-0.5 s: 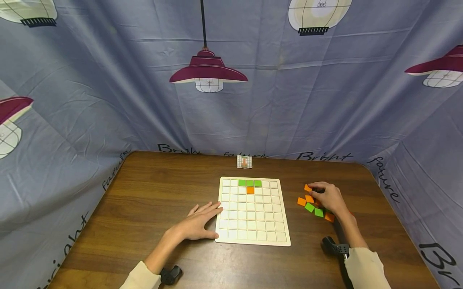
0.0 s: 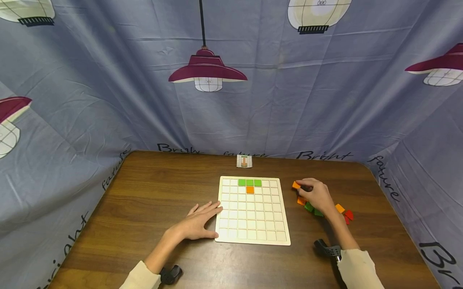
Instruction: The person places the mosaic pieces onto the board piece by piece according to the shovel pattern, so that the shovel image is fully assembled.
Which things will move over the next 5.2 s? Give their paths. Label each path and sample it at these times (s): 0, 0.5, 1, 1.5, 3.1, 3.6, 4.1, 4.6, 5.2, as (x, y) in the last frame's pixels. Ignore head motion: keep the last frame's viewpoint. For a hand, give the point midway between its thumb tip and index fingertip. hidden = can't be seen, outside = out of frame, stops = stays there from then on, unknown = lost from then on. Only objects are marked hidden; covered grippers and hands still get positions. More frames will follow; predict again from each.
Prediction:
orange square tile: (296, 185) (265, 188) (252, 198) stops
orange square tile: (301, 201) (301, 201) (301, 201) (301, 201) hidden (302, 200) (302, 200) (301, 199) (281, 195)
right hand: (303, 186) (271, 190) (257, 198) (255, 198) (299, 195) (308, 199) (306, 200) (305, 200) (285, 196)

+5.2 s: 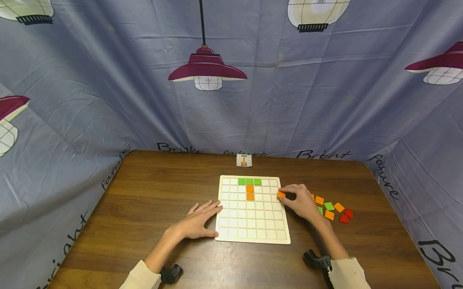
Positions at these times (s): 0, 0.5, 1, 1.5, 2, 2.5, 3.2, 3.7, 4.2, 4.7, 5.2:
orange square tile: (281, 194) (258, 198) (252, 203) stops
orange square tile: (313, 196) (313, 196) (313, 196) (313, 196) (313, 196) (313, 196) (313, 196) (313, 196) (310, 196) (310, 195) (298, 194)
right hand: (285, 195) (261, 199) (254, 204) (253, 206) (252, 206) (260, 200) (298, 192) (316, 195) (316, 196) (315, 196) (303, 195)

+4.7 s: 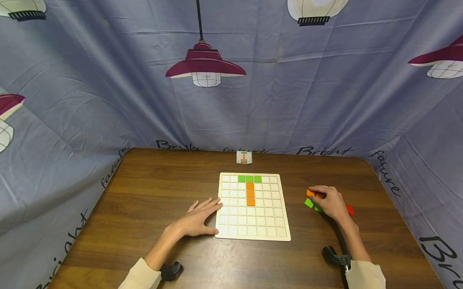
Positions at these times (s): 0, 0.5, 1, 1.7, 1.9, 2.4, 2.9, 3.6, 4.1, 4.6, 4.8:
orange square tile: (310, 193) (299, 192) (275, 194) (253, 208) stops
right hand: (315, 193) (303, 192) (279, 195) (256, 209) (255, 211) (254, 213) (253, 213) (277, 201) (317, 198) (326, 198) (326, 197)

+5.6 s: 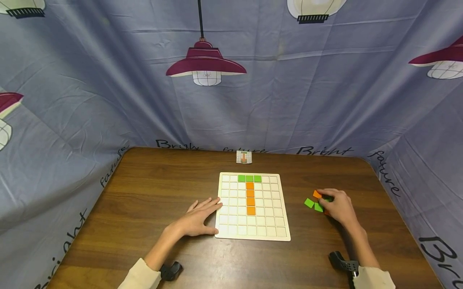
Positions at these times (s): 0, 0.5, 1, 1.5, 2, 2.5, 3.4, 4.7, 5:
orange square tile: (317, 194) (292, 197) (268, 207) (262, 211) stops
orange square tile: (340, 204) (340, 204) (340, 204) (340, 204) (340, 204) (340, 204) (340, 204) (335, 198) (313, 195)
right hand: (324, 195) (298, 199) (274, 208) (267, 212) (265, 212) (266, 211) (335, 200) (339, 198) (317, 195)

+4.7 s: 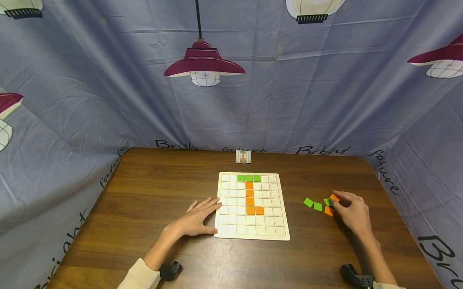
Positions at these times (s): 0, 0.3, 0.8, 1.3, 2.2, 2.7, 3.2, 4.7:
orange square tile: (334, 197) (312, 195) (270, 196) (247, 210) (241, 210) stops
right hand: (338, 197) (316, 195) (273, 197) (249, 209) (243, 211) (251, 205) (293, 197) (334, 212)

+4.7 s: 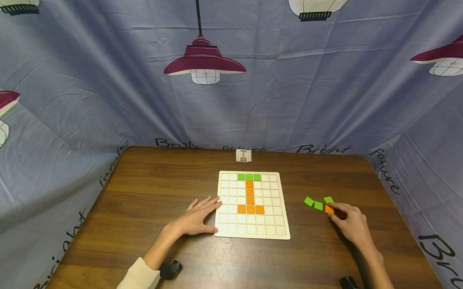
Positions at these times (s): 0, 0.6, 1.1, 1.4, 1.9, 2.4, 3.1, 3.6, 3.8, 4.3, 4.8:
orange square tile: (329, 210) (322, 207) (289, 204) (269, 208) (254, 214) (252, 217) stops
right hand: (335, 211) (326, 209) (294, 206) (274, 209) (257, 216) (255, 218) (254, 220) (264, 213) (277, 208) (315, 204) (325, 207)

